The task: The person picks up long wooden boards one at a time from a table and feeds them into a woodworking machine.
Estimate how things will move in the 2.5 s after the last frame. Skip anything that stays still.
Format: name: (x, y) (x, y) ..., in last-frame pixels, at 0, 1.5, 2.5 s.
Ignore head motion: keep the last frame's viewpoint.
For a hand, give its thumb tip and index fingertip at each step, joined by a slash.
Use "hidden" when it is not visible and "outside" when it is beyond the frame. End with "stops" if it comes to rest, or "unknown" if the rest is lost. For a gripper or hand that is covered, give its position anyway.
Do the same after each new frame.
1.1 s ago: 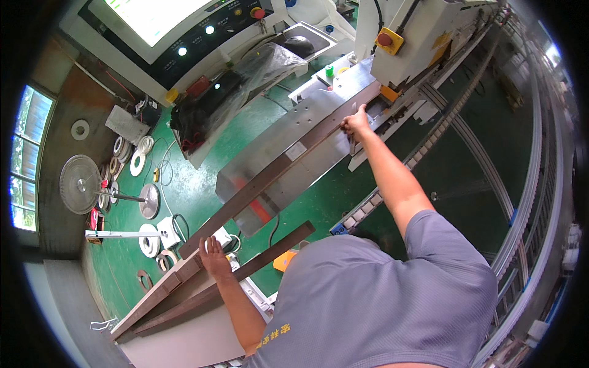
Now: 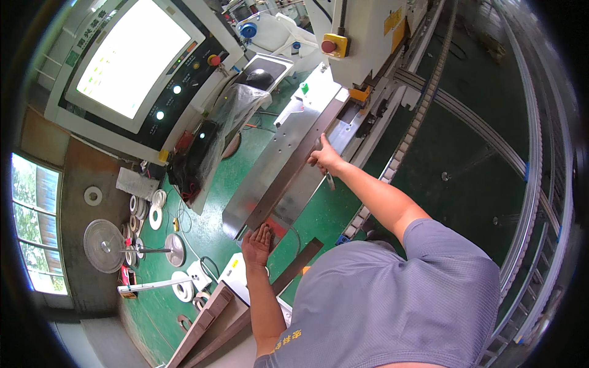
long brown wooden board: (247, 317) (227, 331) (207, 343)
left hand: (249, 232)/(261, 226) (325, 239)/(317, 239) (220, 249)/(208, 251)
right hand: (312, 156)/(326, 137) (314, 154)/(310, 145) (305, 159)/(305, 162)

